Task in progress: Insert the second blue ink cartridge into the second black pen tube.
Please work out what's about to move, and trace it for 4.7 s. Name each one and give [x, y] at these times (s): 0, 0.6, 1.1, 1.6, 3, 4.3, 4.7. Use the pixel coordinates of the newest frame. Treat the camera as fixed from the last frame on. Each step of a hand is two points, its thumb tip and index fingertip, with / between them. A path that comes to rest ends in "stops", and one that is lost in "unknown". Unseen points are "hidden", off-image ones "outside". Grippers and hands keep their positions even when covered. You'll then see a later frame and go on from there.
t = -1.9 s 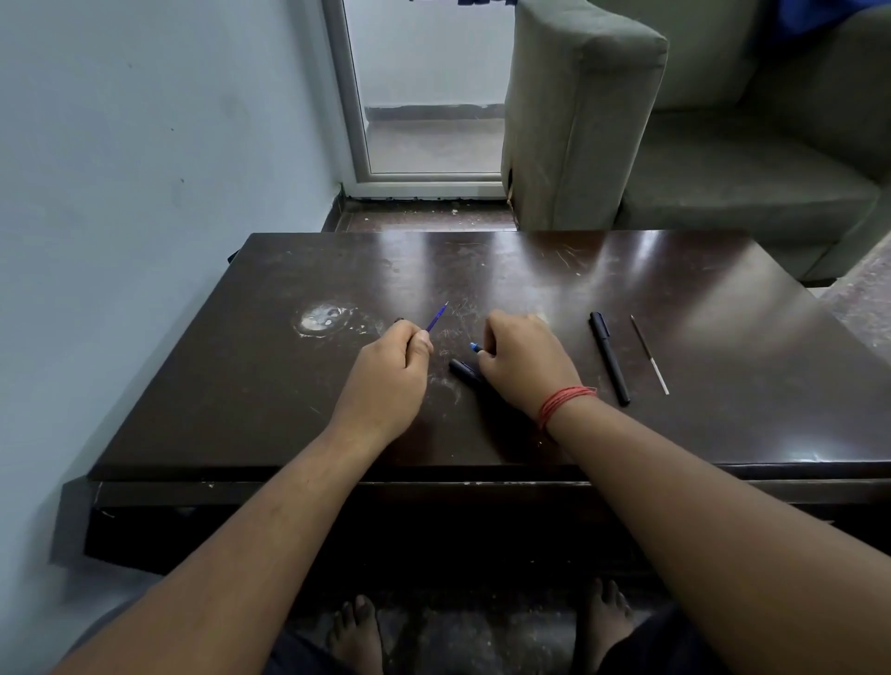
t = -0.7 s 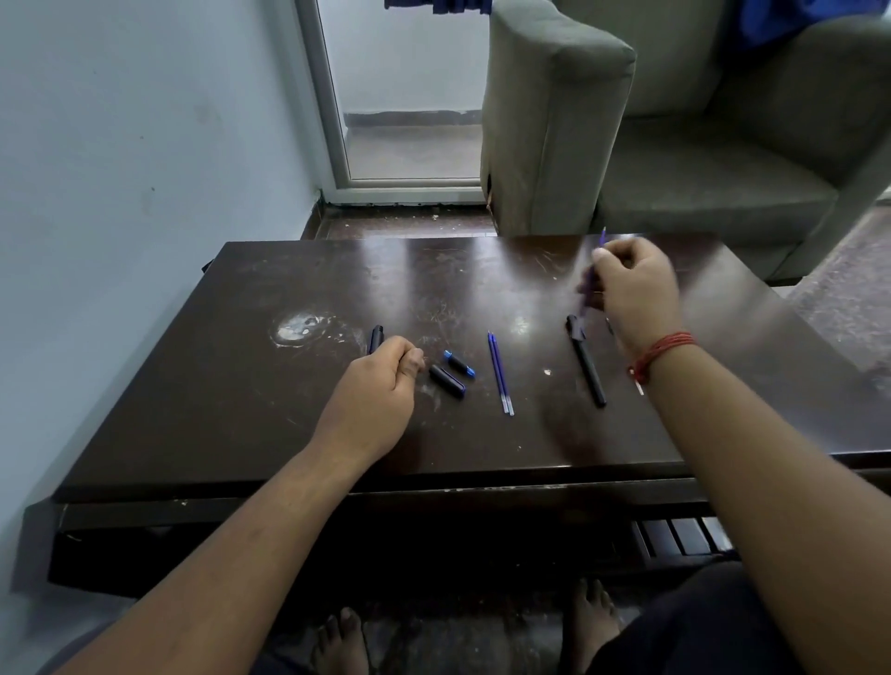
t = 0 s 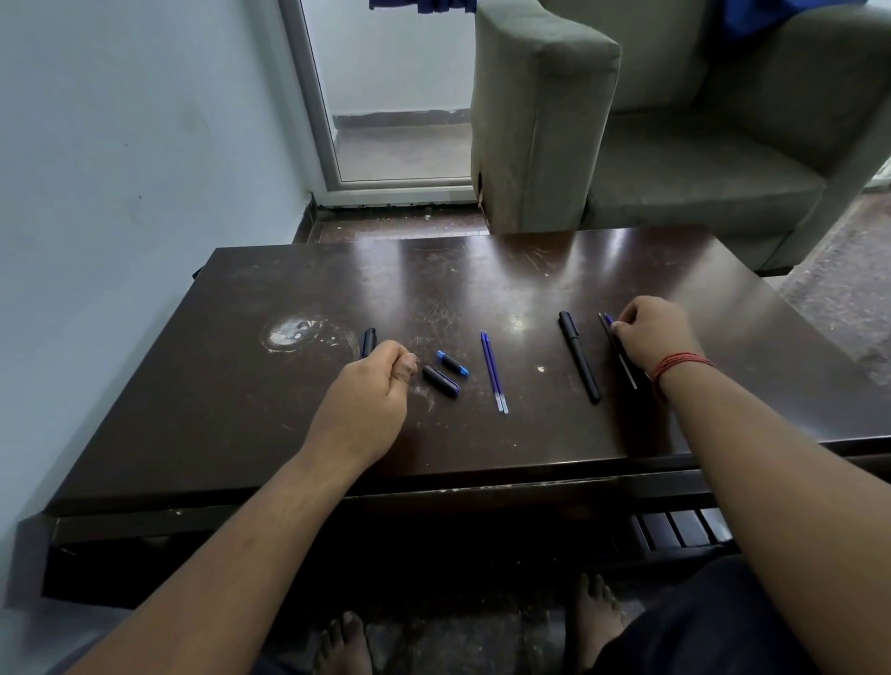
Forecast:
black pen grip with blue tip: [452, 363] [452, 363] [452, 363] [452, 363] [452, 363] [456, 326] [468, 300]
blue ink cartridge: [611, 327] [618, 337] [626, 349] stops
blue ink cartridge: [497, 372] [497, 372] [497, 372] [506, 374] [483, 298] [425, 333] [426, 337]
left hand: [406, 353]/[410, 376] [407, 350]/[411, 375] [409, 353]/[409, 376] [410, 355]/[410, 377] [413, 367]/[428, 362] [407, 359]/[420, 369] [407, 361]/[421, 372]
right hand: [615, 323]/[622, 330] [542, 312]/[551, 322] [498, 349]/[508, 355] [513, 351]/[513, 354] [487, 296]/[486, 288] [467, 332]/[469, 332] [488, 295]/[471, 291]

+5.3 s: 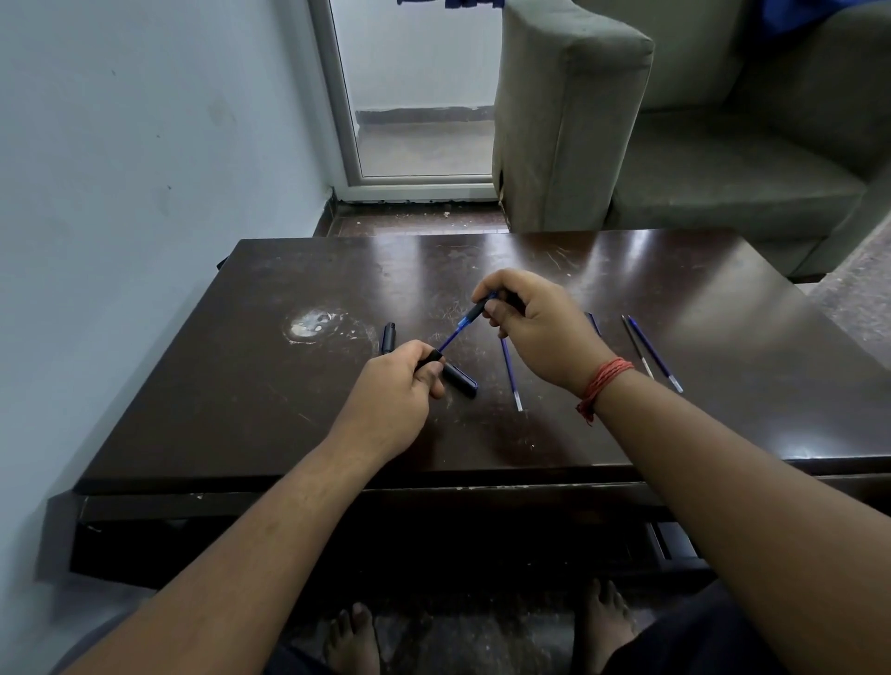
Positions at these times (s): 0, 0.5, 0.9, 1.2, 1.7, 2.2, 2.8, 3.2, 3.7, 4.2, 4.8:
black pen barrel: [429, 359] [429, 361] [431, 365] [435, 365] [437, 367] [439, 368] [441, 364] [436, 363] [405, 347] [416, 352] [427, 355]
black pen grip with blue tip: [476, 309] [455, 336] [453, 351] [455, 354] [458, 355] [460, 355] [457, 355] [453, 353] [431, 327] [440, 335] hidden
black pen cap: [459, 380] [459, 380] [459, 380] [459, 380] [459, 380] [459, 380] [459, 380] [459, 380] [453, 374] [486, 311] [455, 334]
left hand: [431, 358]/[443, 373] [432, 359]/[446, 369] [434, 366]/[446, 378] [438, 368]/[448, 386] [438, 370]/[448, 385] [443, 370]/[453, 381] [439, 366]/[447, 382] [428, 366]/[438, 383] [406, 348]/[415, 360] [413, 352]/[426, 370] [424, 359]/[437, 370]
right hand: [494, 305]/[476, 300] [474, 331]/[456, 321] [460, 331]/[466, 350] [465, 341]/[463, 340] [467, 342]/[471, 351] [460, 331]/[476, 354] [468, 342]/[470, 350] [462, 334]/[471, 349] [453, 384]/[468, 366] [507, 298]/[493, 302] [461, 320]/[465, 311]

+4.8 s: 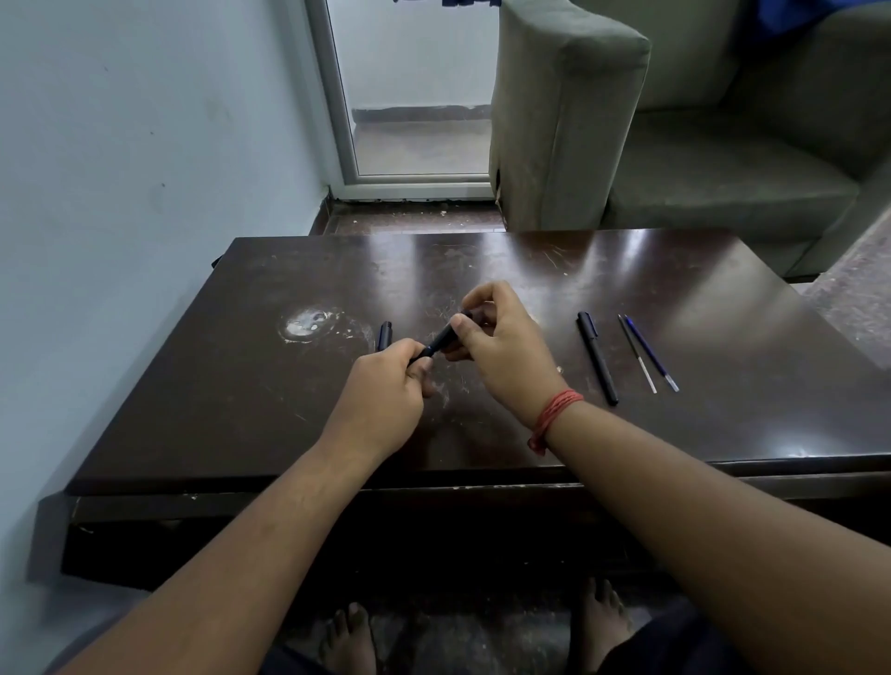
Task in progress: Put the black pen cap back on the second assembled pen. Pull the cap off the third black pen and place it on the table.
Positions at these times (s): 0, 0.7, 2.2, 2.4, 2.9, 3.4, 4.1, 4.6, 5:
black pen barrel: [423, 353] [464, 354] [609, 379] [588, 367] stops
black pen cap: [451, 333] [501, 286] [570, 332] stops
black pen barrel: [383, 354] [383, 354] [383, 354] [383, 356] [383, 362] [442, 349] [428, 357] [399, 337] [401, 345]
black pen cap: [384, 335] [384, 335] [384, 335] [384, 335] [391, 338] [479, 329] [466, 332] [483, 315] [445, 364]
left hand: [420, 357]/[434, 369] [442, 365]/[453, 370] [431, 363]/[441, 371] [404, 357]/[400, 367] [382, 368]/[365, 379] [410, 364]/[419, 359] [443, 356]/[433, 372] [405, 336]/[406, 362] [406, 344]/[406, 364]
right hand: [457, 319]/[462, 310] [488, 285]/[509, 274] [581, 321]/[592, 324] [567, 317]/[580, 321] [500, 317]/[515, 326] [473, 293]/[478, 319] [437, 333]/[447, 348] [488, 315]/[503, 316] [441, 365]/[458, 355]

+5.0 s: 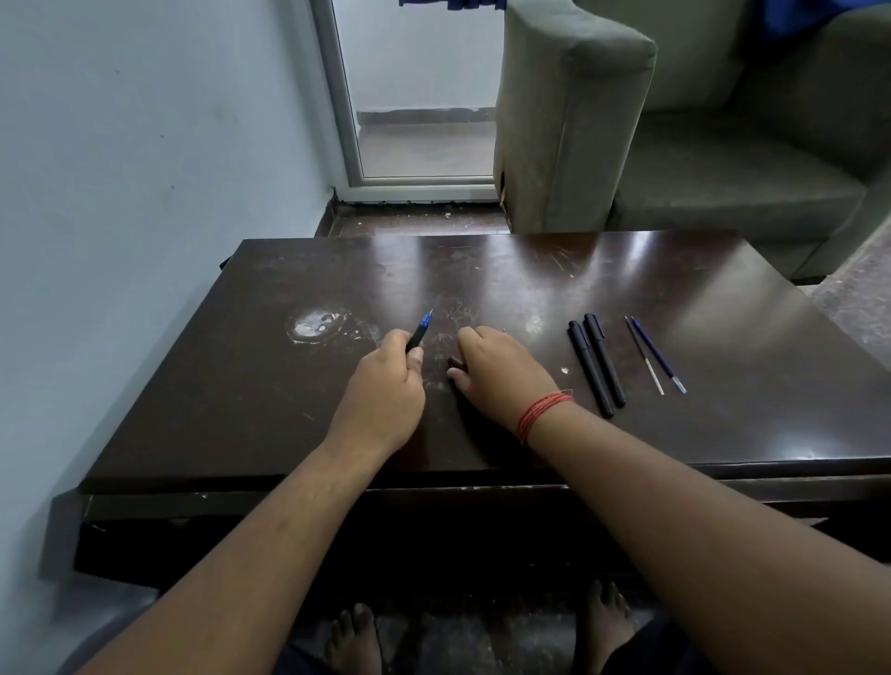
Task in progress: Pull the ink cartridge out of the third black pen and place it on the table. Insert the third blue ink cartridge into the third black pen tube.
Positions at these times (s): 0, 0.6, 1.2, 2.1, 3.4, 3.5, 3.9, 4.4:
black pen barrel: [411, 347] [444, 367] hidden hidden hidden hidden [423, 363] [413, 364]
black pen grip with blue tip: [422, 328] [446, 334] [471, 340] [482, 341] [455, 349] [458, 351] [462, 353] [468, 356]
blue ink cartridge: hidden hidden hidden hidden [437, 324] [438, 323] [463, 326] [629, 269]
left hand: [415, 345]/[415, 365] [451, 371]/[447, 371] [441, 352]/[443, 372] [444, 357]/[443, 371] [417, 341]/[425, 356] [417, 341]/[425, 356] [438, 347]/[444, 358] [429, 343]/[438, 357]
right hand: [449, 366]/[466, 356] [451, 345]/[467, 370] [455, 344]/[452, 326] [462, 346]/[460, 353] [459, 345]/[467, 347] [466, 333]/[474, 338] [445, 333]/[445, 340] [645, 238]/[641, 250]

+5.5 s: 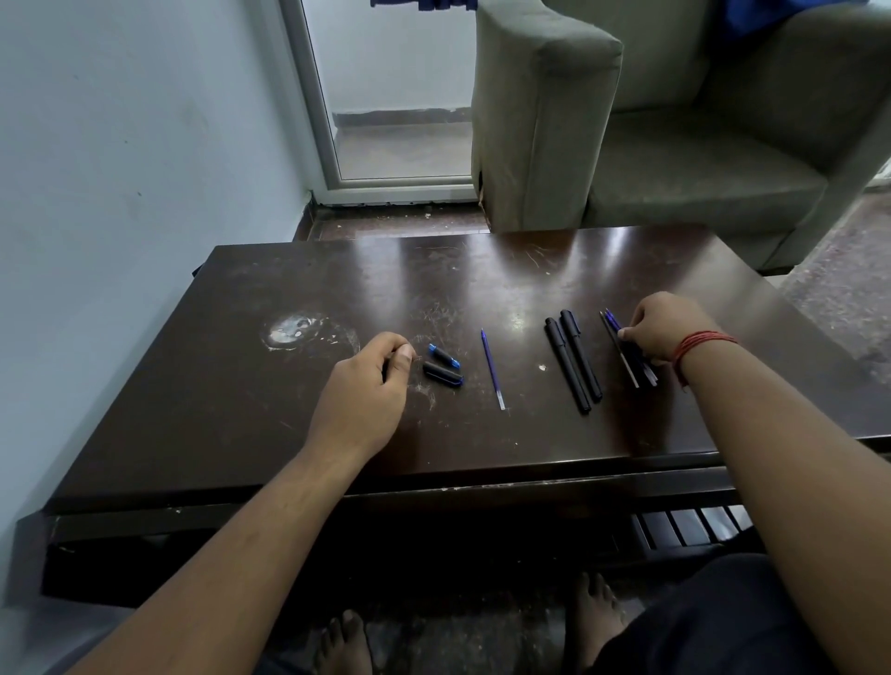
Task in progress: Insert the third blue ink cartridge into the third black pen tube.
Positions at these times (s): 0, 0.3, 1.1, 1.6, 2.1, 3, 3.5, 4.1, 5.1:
black pen barrel: [387, 366] [386, 366] [392, 367] [392, 365] [412, 359] [402, 351] [400, 355] [408, 359] [410, 361]
black pen grip with blue tip: [444, 356] [444, 356] [444, 356] [444, 356] [444, 356] [444, 356] [460, 350] [467, 300] [434, 335]
blue ink cartridge: [493, 370] [493, 370] [474, 347] [484, 330] [467, 294] [418, 319] [417, 324] [427, 330] hidden
left hand: [403, 345]/[412, 359] [403, 345]/[412, 360] [408, 349]/[416, 364] [410, 349]/[414, 364] [419, 359]/[429, 376] [407, 353]/[417, 370] [406, 355]/[414, 372] [411, 359]/[419, 380] [416, 362]/[424, 383]
right hand: [618, 333]/[638, 343] [625, 322]/[643, 333] [491, 354]/[496, 361] [492, 337]/[497, 331] [473, 291]/[468, 286] [456, 339]/[437, 332] [466, 353]/[464, 350] [466, 304]/[447, 306] [439, 343]/[429, 335]

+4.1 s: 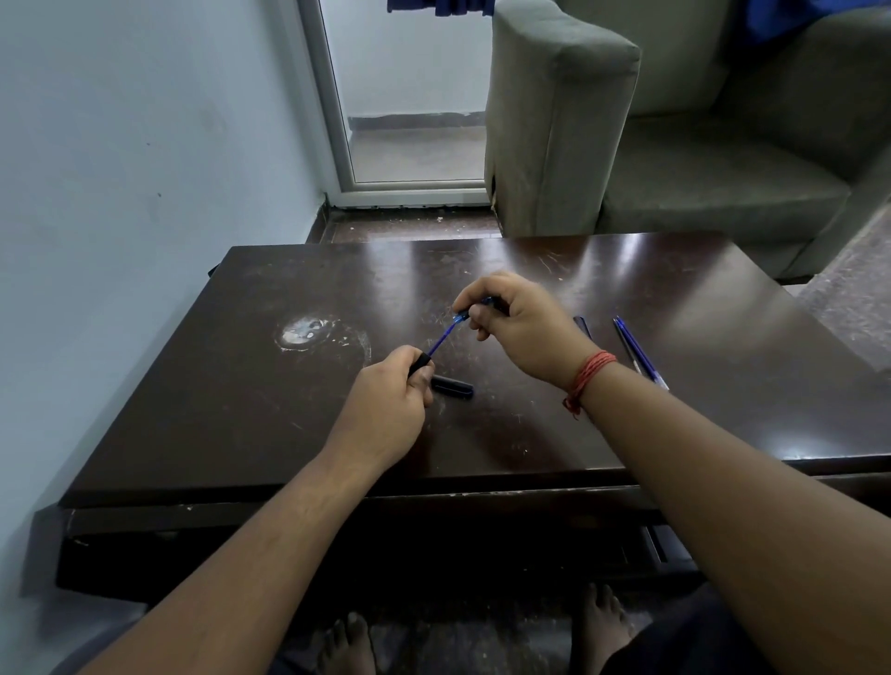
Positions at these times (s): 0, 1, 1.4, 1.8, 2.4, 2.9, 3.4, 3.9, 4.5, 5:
black pen barrel: [419, 363] [421, 365] [428, 364] [430, 365] [433, 369] [434, 367] [430, 370] [402, 352] [424, 360] [414, 362]
black pen cap: [452, 387] [452, 387] [452, 387] [452, 387] [452, 387] [452, 387] [452, 387] [450, 374] [465, 324] [440, 335]
black pen grip with blue tip: [480, 305] [446, 340] [450, 346] [451, 349] [452, 353] [453, 350] [447, 356] [421, 330] [444, 342] hidden
left hand: [422, 363]/[430, 384] [427, 366]/[435, 387] [431, 366]/[441, 386] [431, 369]/[439, 386] [433, 374]/[437, 393] [435, 371]/[441, 389] [428, 374]/[433, 388] [405, 353]/[413, 369] [420, 366]/[428, 379] [411, 372]/[420, 382]
right hand: [478, 309]/[459, 310] [451, 347]/[440, 339] [447, 333]/[445, 328] [449, 330]/[452, 338] [450, 329]/[461, 350] [467, 340]/[458, 343] [455, 336]/[466, 355] [452, 379]/[461, 366] [472, 313]/[463, 318] [440, 332]/[453, 323]

